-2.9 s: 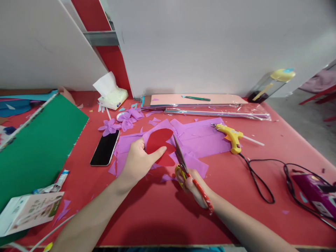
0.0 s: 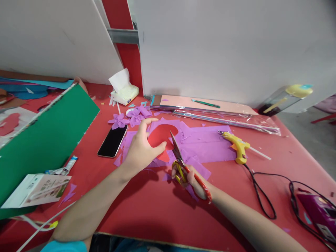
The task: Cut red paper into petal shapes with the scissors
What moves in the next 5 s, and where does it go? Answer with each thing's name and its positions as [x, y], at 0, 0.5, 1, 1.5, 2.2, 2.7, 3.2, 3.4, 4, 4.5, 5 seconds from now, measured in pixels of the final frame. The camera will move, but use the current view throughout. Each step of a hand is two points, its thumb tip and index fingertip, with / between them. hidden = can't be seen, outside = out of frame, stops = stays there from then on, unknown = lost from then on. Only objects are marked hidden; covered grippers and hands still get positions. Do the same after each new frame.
left hand: [164, 143]/[157, 122] [163, 143]/[157, 123] [163, 144]/[158, 122] [162, 144]/[159, 123] [165, 145]/[162, 124] stops
right hand: [192, 172]/[174, 179] [191, 172]/[180, 182] [189, 171]/[185, 181] [192, 171]/[178, 178] [194, 173]/[176, 177] [193, 172]/[177, 181] [191, 172]/[178, 181] [192, 171]/[183, 181] [192, 171]/[180, 179] [194, 171]/[181, 180] [193, 171]/[185, 179]

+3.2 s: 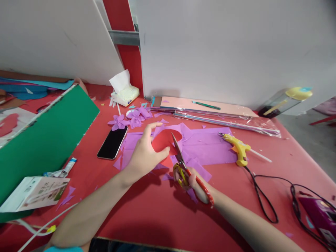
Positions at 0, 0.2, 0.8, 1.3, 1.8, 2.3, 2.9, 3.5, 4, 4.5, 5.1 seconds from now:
scissors with red and yellow handles: [182, 163] [182, 163] [182, 164] [182, 163] [182, 163] [182, 164] [181, 163] [193, 138] [195, 136] [197, 134] [199, 143]
red petal-shaped paper with purple backing: [166, 143] [166, 143] [166, 143] [167, 144] [166, 144] [166, 145] [153, 130] [167, 141] [170, 143] [174, 155] [168, 156]
left hand: [165, 148]/[163, 127] [165, 147]/[162, 127] [165, 148]/[162, 127] [165, 149]/[164, 128] [166, 150]/[163, 128] [165, 150]/[163, 128] [154, 134]/[148, 115] [169, 146]/[165, 121] [171, 146]/[165, 125] [176, 151]/[171, 140] [170, 147]/[168, 146]
right hand: [193, 175]/[179, 184] [193, 174]/[184, 184] [194, 174]/[181, 182] [196, 175]/[182, 183] [194, 174]/[186, 182] [192, 173]/[186, 181] [191, 167]/[176, 182] [183, 146]/[180, 149] unknown

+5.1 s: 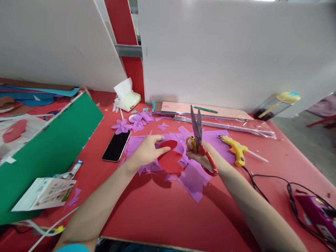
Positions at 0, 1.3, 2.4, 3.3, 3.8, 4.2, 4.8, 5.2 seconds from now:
scissors with red and yellow handles: [198, 143] [190, 161] hidden [193, 166] [193, 166] [194, 167] [214, 145] [219, 150]
red petal-shaped paper with purple backing: [170, 157] [170, 154] [176, 153] [178, 155] [181, 155] [182, 153] [179, 150] [182, 154]
left hand: [172, 148]/[170, 147] [170, 144]/[166, 130] [176, 144]/[168, 139] [176, 145]/[167, 146] [177, 145]/[170, 147] [176, 145]/[170, 143] [173, 143]/[168, 141] [177, 147]/[171, 145]
right hand: [186, 153]/[194, 152] [190, 172]/[183, 171] unknown

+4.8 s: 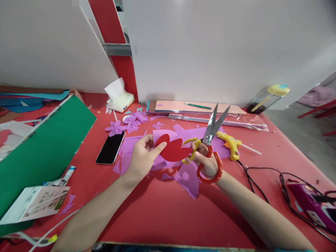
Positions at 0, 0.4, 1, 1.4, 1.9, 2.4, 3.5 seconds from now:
scissors with red and yellow handles: [207, 141] [212, 146] [215, 149] [216, 149] [218, 151] [219, 151] [221, 149]
red petal-shaped paper with purple backing: [172, 149] [175, 152] [175, 152] [176, 152] [180, 162] [180, 160] [177, 150]
left hand: [166, 143]/[161, 141] [170, 146]/[165, 144] [170, 146]/[168, 144] [171, 147]/[168, 145] [176, 155]/[171, 155] [175, 153]/[171, 152] [169, 144]/[166, 143]
right hand: [194, 152]/[194, 151] [186, 154]/[198, 152] [189, 153]/[198, 152] [190, 152]/[199, 152] [189, 157]/[199, 155] [190, 154]/[201, 153] [192, 151]/[201, 151]

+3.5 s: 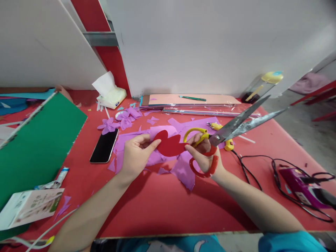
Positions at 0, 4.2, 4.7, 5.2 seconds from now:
scissors with red and yellow handles: [214, 141] hidden hidden [183, 170]
red petal-shaped paper with purple backing: [170, 145] [170, 156] [176, 154] [181, 153]
left hand: [162, 139]/[159, 138] [163, 145]/[159, 146] [168, 145]/[162, 146] [171, 147]/[167, 149]

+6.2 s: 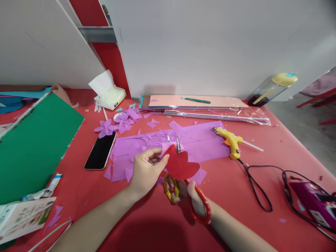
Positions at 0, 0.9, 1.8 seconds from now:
right hand: [195, 179]/[172, 190] [192, 179]/[172, 189] [188, 178]/[170, 187]

